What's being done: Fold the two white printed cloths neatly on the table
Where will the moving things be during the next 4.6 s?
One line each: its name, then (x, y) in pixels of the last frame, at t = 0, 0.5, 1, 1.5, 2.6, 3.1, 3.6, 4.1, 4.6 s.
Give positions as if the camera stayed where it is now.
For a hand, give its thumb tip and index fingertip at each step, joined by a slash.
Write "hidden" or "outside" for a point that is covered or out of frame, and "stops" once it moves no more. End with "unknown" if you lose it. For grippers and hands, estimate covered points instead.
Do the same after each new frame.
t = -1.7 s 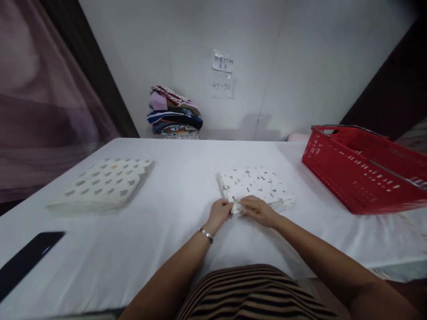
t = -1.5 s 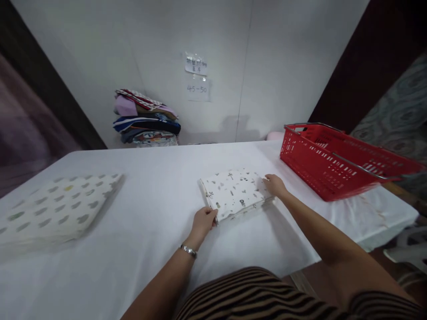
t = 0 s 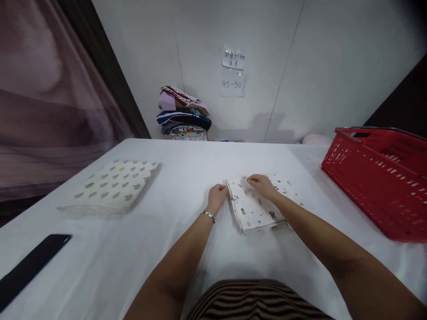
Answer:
white cloth with small cartoon prints: (262, 201) (264, 199) (264, 199) (269, 199) (257, 195) (244, 179) stops
left hand: (226, 189)/(228, 189) (229, 191)/(232, 194) (229, 192)/(233, 195) (234, 187)/(235, 180) (235, 180)/(228, 175) (224, 166)/(219, 159) (232, 198)/(231, 187) stops
right hand: (249, 180)/(246, 183) (232, 186)/(233, 189) (232, 186)/(230, 189) (236, 197)/(233, 184) (284, 186)/(290, 183) (275, 173)/(276, 179) (280, 194)/(277, 184) (283, 194)/(282, 182) (284, 195)/(279, 185)

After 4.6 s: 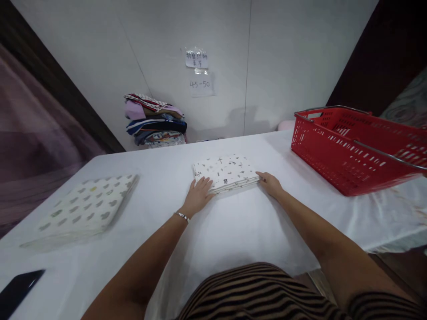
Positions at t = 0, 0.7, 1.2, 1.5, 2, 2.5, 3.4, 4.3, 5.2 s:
left hand: (212, 194)/(213, 183) (219, 187)/(219, 185) (220, 191)/(219, 189) (217, 187)/(218, 187) (215, 191)/(217, 191) (214, 189)/(217, 189) (210, 195)/(214, 194) (201, 182)/(201, 179) (198, 187)/(198, 190)
right hand: (261, 180)/(256, 173) (246, 179)/(242, 178) (245, 181)/(243, 182) (245, 181)/(243, 182) (243, 183)/(243, 184) (244, 183)/(242, 184) (240, 191)/(232, 185) (247, 178)/(246, 173) (234, 177)/(232, 172)

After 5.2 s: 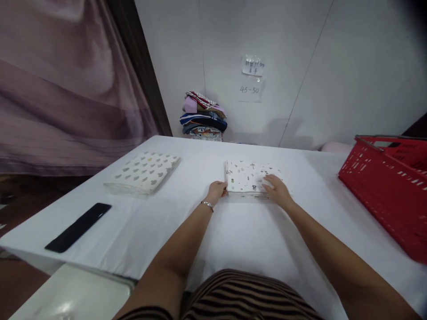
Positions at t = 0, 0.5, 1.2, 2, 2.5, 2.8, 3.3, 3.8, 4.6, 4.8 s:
white cloth with small cartoon prints: (255, 178) (255, 178) (255, 178) (256, 176) (256, 176) (255, 176) (256, 179) (270, 202) (270, 194) (268, 193)
left hand: (227, 183)/(226, 186) (233, 195)/(231, 194) (230, 188)/(230, 194) (229, 192)/(229, 196) (239, 185)/(239, 179) (239, 187)/(240, 182) (232, 173)/(225, 169) (238, 198)/(227, 189) (239, 191)/(237, 189) (237, 192)/(239, 189)
right hand: (264, 184)/(262, 179) (232, 189)/(229, 190) (232, 193)/(228, 192) (245, 200)/(240, 187) (244, 204)/(239, 190) (251, 196)/(247, 186) (277, 182)/(283, 181) (296, 196)/(299, 193) (288, 176)/(288, 171) (280, 184)/(277, 183)

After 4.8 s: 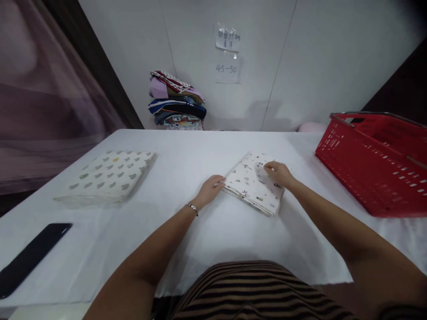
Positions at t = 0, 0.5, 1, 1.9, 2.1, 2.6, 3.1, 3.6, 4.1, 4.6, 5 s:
left hand: (224, 184)/(226, 181) (226, 184)/(231, 185) (230, 190)/(235, 187) (236, 195)/(237, 199) (243, 197)/(244, 199) (246, 199)/(247, 200) (248, 201)/(247, 203) (252, 205)/(251, 206) (254, 204)/(252, 207) (224, 188)/(227, 184) (224, 185)/(228, 181)
right hand: (266, 169)/(263, 169) (257, 202)/(256, 203) (256, 206)/(258, 207) (261, 202)/(257, 203) (261, 202)/(258, 203) (260, 202)/(258, 201) (259, 203)/(258, 202) (261, 205)/(257, 200) (263, 207)/(256, 197) stops

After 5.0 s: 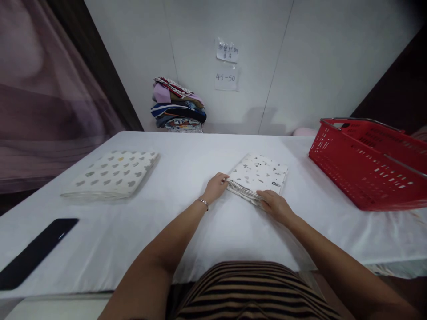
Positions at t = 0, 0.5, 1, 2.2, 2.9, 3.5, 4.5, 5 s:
left hand: (226, 182)/(230, 179) (227, 180)/(230, 180) (226, 182)/(227, 178) (229, 189)/(230, 191) (227, 188)/(228, 188) (228, 190)/(231, 189) (231, 192)/(234, 191) (237, 195)/(241, 194)
right hand: (264, 201)/(256, 193) (237, 192)/(237, 179) (239, 185)/(234, 176) (241, 185)/(238, 183) (241, 188)/(239, 185) (239, 189)/(236, 183) (250, 185)/(244, 180) (251, 185)/(248, 178)

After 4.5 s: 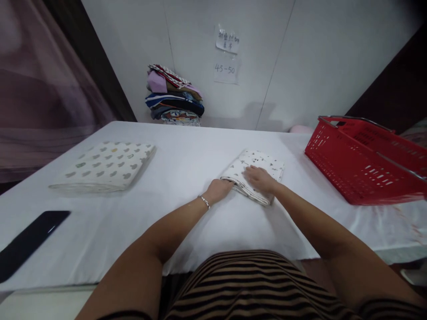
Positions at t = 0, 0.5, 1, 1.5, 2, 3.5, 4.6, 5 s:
left hand: (229, 186)/(232, 185) (235, 189)/(239, 188) (237, 190)/(239, 188) (231, 181)/(234, 177) (230, 181)/(234, 177) (227, 182)/(232, 179) (268, 197)/(265, 195) (266, 197)/(267, 199)
right hand: (248, 180)/(242, 174) (249, 180)/(245, 173) (252, 178)/(248, 171) (274, 190)/(277, 198) (266, 193)/(274, 200) (265, 197)/(271, 206) (272, 179)/(276, 185) (279, 173)/(280, 177)

